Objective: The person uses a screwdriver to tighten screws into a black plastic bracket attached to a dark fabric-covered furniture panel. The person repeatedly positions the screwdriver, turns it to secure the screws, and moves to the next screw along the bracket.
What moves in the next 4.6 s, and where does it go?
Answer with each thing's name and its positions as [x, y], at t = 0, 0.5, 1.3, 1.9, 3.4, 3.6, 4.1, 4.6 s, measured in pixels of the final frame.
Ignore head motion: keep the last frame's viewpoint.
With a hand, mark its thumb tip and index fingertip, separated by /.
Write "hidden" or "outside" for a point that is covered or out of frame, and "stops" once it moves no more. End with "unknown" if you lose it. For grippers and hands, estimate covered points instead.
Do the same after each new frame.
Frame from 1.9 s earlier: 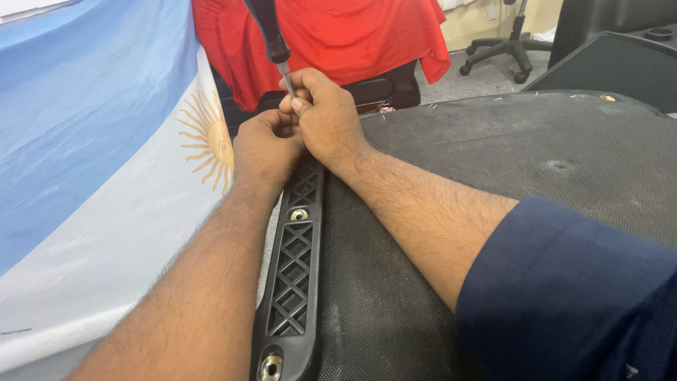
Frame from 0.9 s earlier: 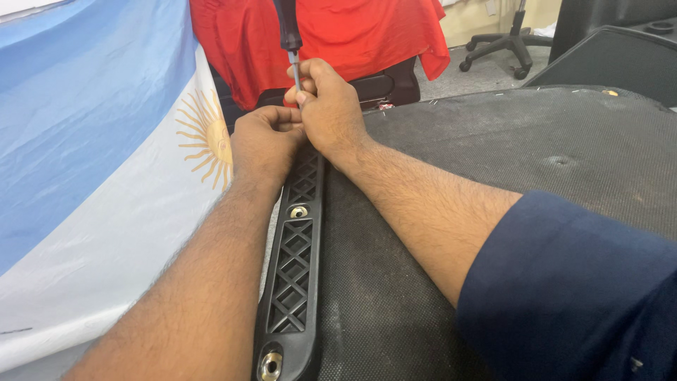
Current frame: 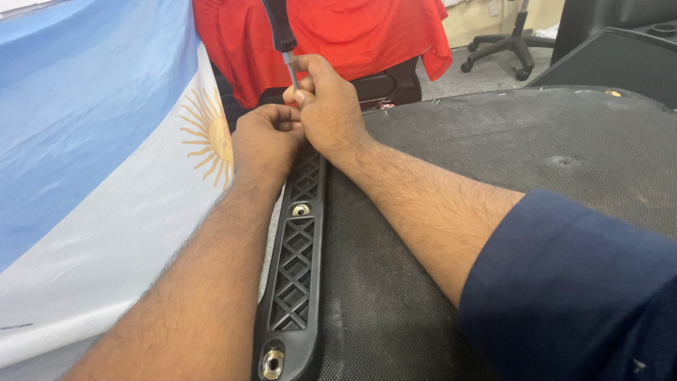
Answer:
left hand: [308, 129]/[302, 121] [304, 124]/[300, 124] [306, 129]/[300, 121] [304, 120]/[301, 126] [308, 120]/[296, 114] [305, 115]/[294, 117] [302, 118]/[294, 110] [305, 113]/[292, 115]
right hand: [299, 88]/[293, 67] [287, 99]/[289, 87] [299, 90]/[291, 75] [284, 98]/[289, 87] [289, 99]/[287, 78] [288, 100]/[285, 87] [291, 90]/[292, 77] [290, 92]/[290, 81]

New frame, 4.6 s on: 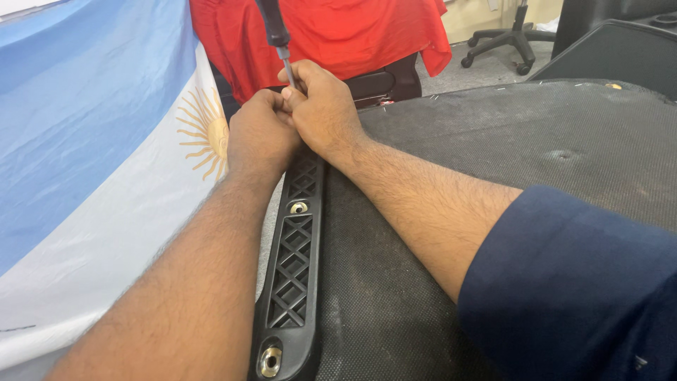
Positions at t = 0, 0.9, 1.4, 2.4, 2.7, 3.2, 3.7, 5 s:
left hand: [301, 112]/[288, 114] [302, 111]/[285, 113] [305, 112]/[291, 111] [315, 102]/[307, 106] [313, 93]/[299, 103] [313, 93]/[294, 92] [315, 95]/[293, 92] [319, 98]/[275, 86]
right hand: [286, 91]/[286, 80] [288, 90]/[287, 77] [288, 92]/[289, 79] [287, 94]/[291, 83] [287, 94]/[292, 82] [296, 82]/[299, 70] [294, 83]/[295, 70] [269, 60]/[292, 70]

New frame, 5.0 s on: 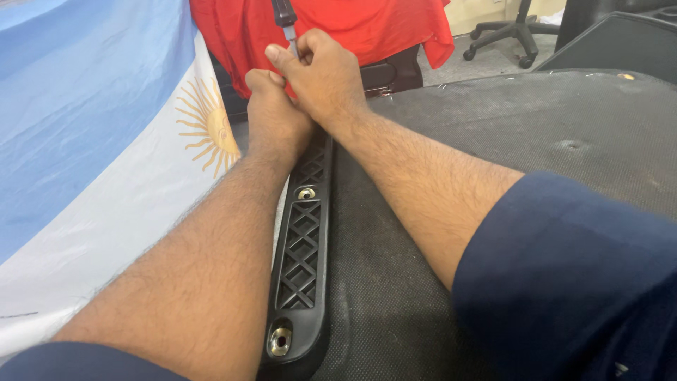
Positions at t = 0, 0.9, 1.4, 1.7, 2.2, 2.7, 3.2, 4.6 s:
black-handled screwdriver: [289, 32] [294, 39] [290, 42] [284, 41] [294, 40] [291, 44] [282, 45] [292, 31]
left hand: [323, 91]/[278, 78] [316, 118]/[298, 91] [321, 116]/[301, 98] [324, 112]/[309, 104] [313, 113]/[309, 100] [324, 110]/[308, 97] [319, 107]/[311, 109] [308, 92]/[275, 80]
right hand: [272, 51]/[295, 62] [290, 28]/[288, 22] [250, 24]/[280, 19] [263, 24]/[277, 20] [269, 19]/[275, 14] [271, 29]/[288, 34] [279, 60]/[287, 41] [289, 67]/[293, 52]

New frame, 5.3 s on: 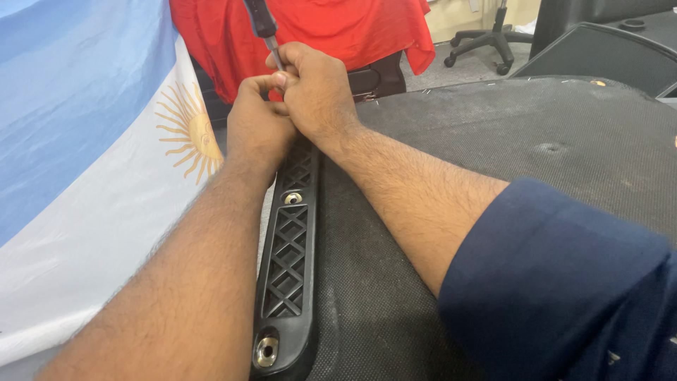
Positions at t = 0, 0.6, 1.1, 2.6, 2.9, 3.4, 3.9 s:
left hand: [304, 111]/[271, 89] [304, 88]/[267, 82] [297, 93]/[264, 84] [303, 103]/[265, 84] [298, 115]/[273, 84] [299, 103]/[263, 88] [299, 115]/[278, 88]
right hand: [281, 69]/[273, 61] [276, 79]/[281, 77] [274, 76]/[281, 69] [288, 81]/[285, 73] [286, 78]/[284, 72] [280, 75]/[284, 76] [281, 75]/[287, 77]

